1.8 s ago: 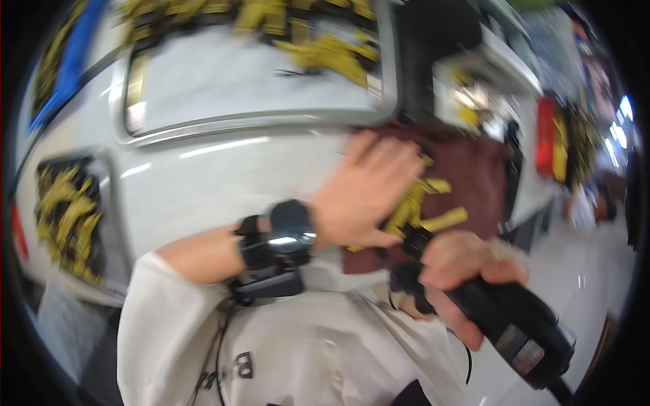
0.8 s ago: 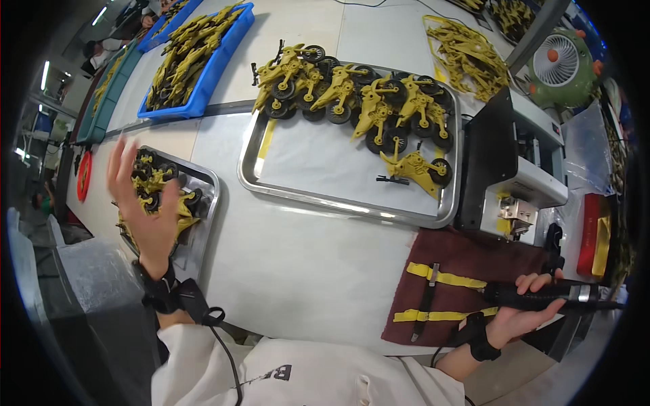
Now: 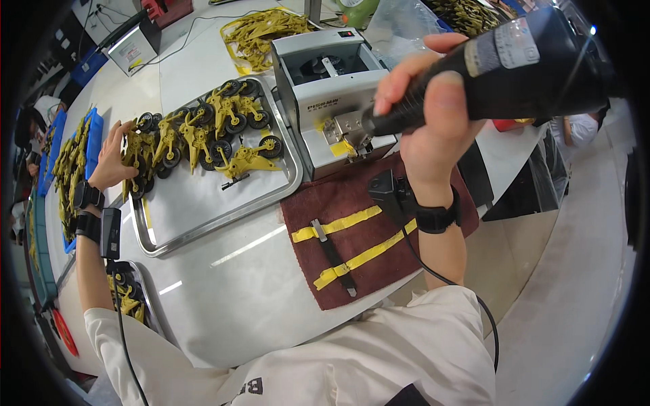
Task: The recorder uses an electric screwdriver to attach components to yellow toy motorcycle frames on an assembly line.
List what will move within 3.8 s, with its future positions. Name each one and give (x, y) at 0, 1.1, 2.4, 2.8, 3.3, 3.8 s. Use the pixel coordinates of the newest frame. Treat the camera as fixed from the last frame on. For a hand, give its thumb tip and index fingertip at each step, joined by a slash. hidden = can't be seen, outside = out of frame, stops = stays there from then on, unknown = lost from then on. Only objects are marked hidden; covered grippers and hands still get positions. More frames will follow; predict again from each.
black electric screwdriver: (493, 79) (489, 218) (412, 205) (350, 264) (334, 292) (403, 238)
yellow toy motorcycle: (137, 147) (263, 222) (341, 235) (349, 231) (350, 235) (349, 239)
left hand: (130, 171)/(128, 122) (271, 248)/(256, 183) (351, 271)/(335, 201) (348, 253)/(342, 196) (337, 232)/(342, 196) (352, 264)/(344, 195)
right hand: (449, 87)/(430, 37) (547, 233)/(513, 167) (424, 263)/(396, 170) (346, 302)/(320, 252) (313, 333)/(300, 281) (452, 251)/(396, 192)

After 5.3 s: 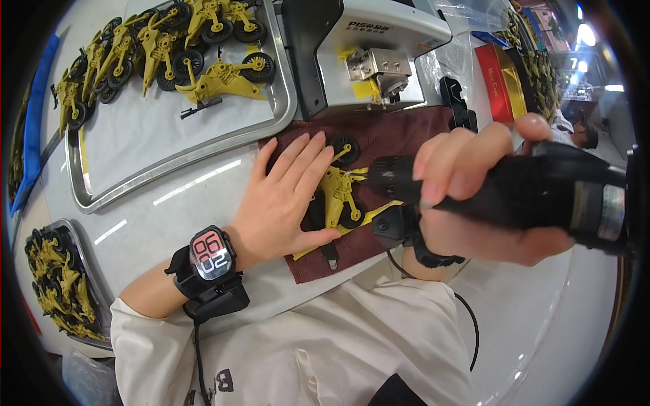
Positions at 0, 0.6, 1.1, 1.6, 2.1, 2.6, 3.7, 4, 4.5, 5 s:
black electric screwdriver: (503, 190) (467, 197) (526, 139) (495, 132) (518, 162) (517, 208) (481, 251) (473, 257) (503, 84) (451, 284)
left hand: (331, 230)/(329, 149) (329, 235)/(326, 153) (336, 235)/(336, 155) (335, 238)/(336, 155) (338, 237)/(339, 158) (336, 239)/(337, 156) stops
right hand: (558, 284)/(535, 108) (461, 300)/(432, 134) (594, 205)/(550, 69) (550, 181)/(481, 64) (582, 263)/(563, 96) (566, 274)/(553, 140) (469, 312)/(492, 201) (462, 326)/(473, 219) (587, 99)/(516, 13) (452, 354)/(478, 235)

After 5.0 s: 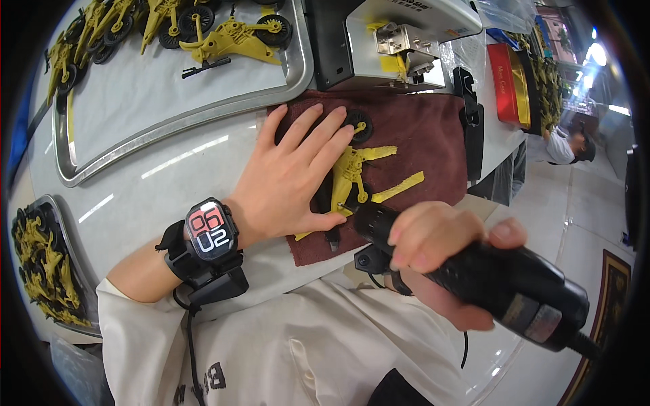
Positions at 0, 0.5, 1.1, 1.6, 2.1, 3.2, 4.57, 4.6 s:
black electric screwdriver: (477, 274) (515, 242) (500, 138) (572, 87) (533, 213) (543, 168) (535, 68) (536, 68)
yellow toy motorcycle: (345, 171) (340, 176) (30, 222) stops
yellow toy motorcycle: (231, 41) (231, 41) (231, 41) (337, 175) (344, 166) stops
left hand: (332, 213)/(350, 128) (337, 217)/(347, 130) (226, 129)/(220, 18) (315, 205)/(374, 183) (336, 215)/(360, 139) (339, 208)/(347, 136) (334, 217)/(347, 130) (334, 217)/(346, 130)
right hand: (470, 346)/(510, 225) (543, 289)/(551, 199) (495, 127)/(497, 102) (576, 72)/(546, 27) (551, 279)/(564, 156) (602, 230)/(597, 113) (600, 95)/(558, 27) (584, 57)/(540, 10)

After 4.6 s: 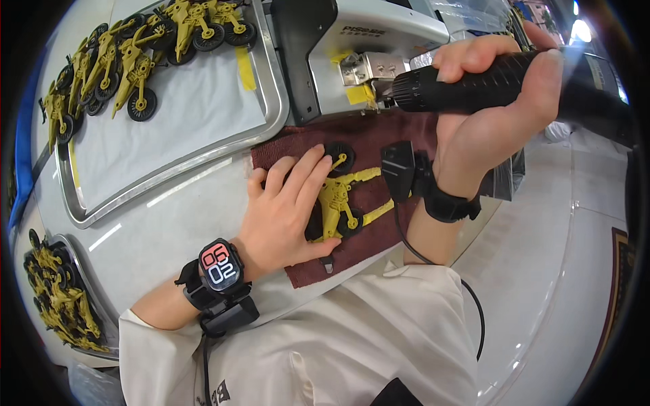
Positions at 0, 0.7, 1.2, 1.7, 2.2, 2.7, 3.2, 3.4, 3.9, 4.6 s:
black electric screwdriver: (508, 83) (486, 151) (506, 81) (481, 279) (514, 224) (484, 285) (443, 303) (461, 306) (494, 214) (562, 174)
yellow toy motorcycle: (333, 198) (336, 199) (333, 199) (336, 200) (339, 203) (339, 201) (337, 204) (333, 205) (53, 303) hidden
yellow toy motorcycle: (136, 73) (136, 73) (136, 73) (136, 73) (136, 73) (136, 73) (136, 73) (136, 73) (136, 73) (223, 177)
left hand: (328, 243)/(330, 162) (332, 244)/(331, 164) (331, 243)/(332, 170) (331, 238)/(335, 166) (330, 242)/(340, 170) (332, 244)/(339, 166) (330, 238)/(335, 165) (331, 236)/(334, 163) (66, 320)/(37, 300) (203, 211)/(239, 96)
right hand: (560, 62)/(511, 13) (483, 158)/(459, 79) (559, 64)/(512, 15) (479, 329)/(514, 230) (565, 294)/(572, 174) (498, 339)/(531, 217) (389, 336)/(439, 260) (467, 358)/(503, 287) (531, 223)/(520, 170) (597, 203)/(588, 114)

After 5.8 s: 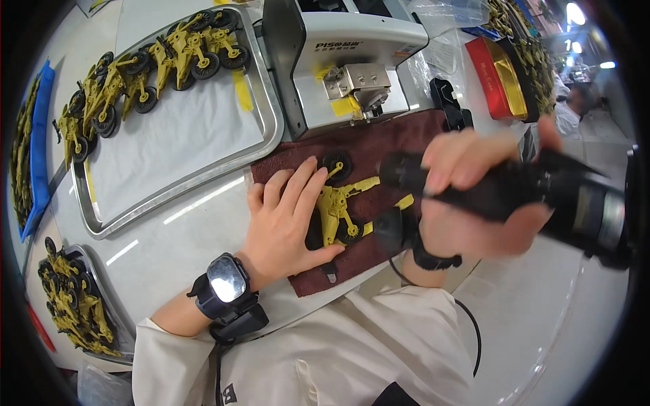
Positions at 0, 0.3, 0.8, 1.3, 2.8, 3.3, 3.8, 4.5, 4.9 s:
black electric screwdriver: (508, 193) (498, 75) (481, 226) (460, 211) (502, 183) (480, 195) (455, 146) (495, 231) (464, 284)
left hand: (333, 246)/(325, 171) (335, 248)/(325, 176) (333, 249)/(324, 173) (337, 250)/(325, 174) (332, 247)/(327, 181) (331, 247)/(323, 180) (334, 250)/(331, 181) stops
right hand: (557, 237)/(549, 103) (551, 27)/(500, 9) (509, 282)/(508, 142) (438, 267)/(433, 153) (575, 248)/(555, 105) (506, 225)/(501, 102) (416, 152)/(417, 89) (493, 277)/(518, 140) (429, 309)/(484, 227)

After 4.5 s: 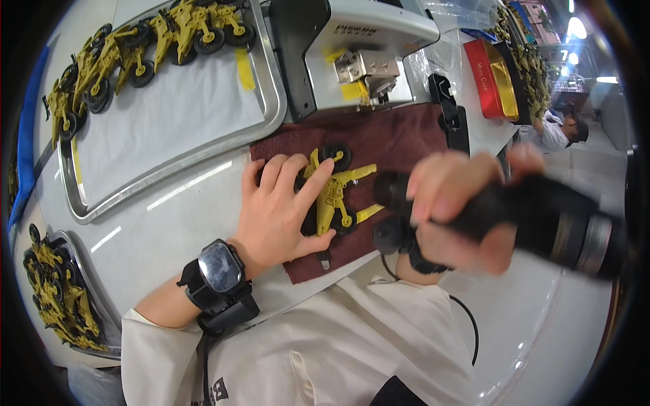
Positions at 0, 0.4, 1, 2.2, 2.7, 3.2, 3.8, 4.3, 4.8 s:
black electric screwdriver: (503, 213) (468, 266) (479, 170) (445, 271) (470, 210) (481, 182) (474, 191) (488, 208) (475, 201)
yellow toy motorcycle: (329, 193) (327, 194) (321, 185) (323, 184) (330, 202) (49, 305) hidden hidden hidden
yellow toy motorcycle: (59, 110) (59, 110) (59, 110) (59, 110) (59, 110) (59, 110) (59, 110) (55, 134) (62, 146)
left hand: (326, 234)/(330, 164) (322, 232)/(330, 164) (324, 224)/(317, 153) (320, 225)/(320, 154) (330, 230)/(330, 159) unknown
right hand: (502, 256)/(524, 131) (433, 291)/(487, 212) (483, 188)/(455, 87) (382, 308)/(427, 212) (498, 217)/(489, 159) (509, 171)/(499, 142) (500, 182)/(490, 156) (510, 204)/(503, 177) (497, 193)/(487, 168)

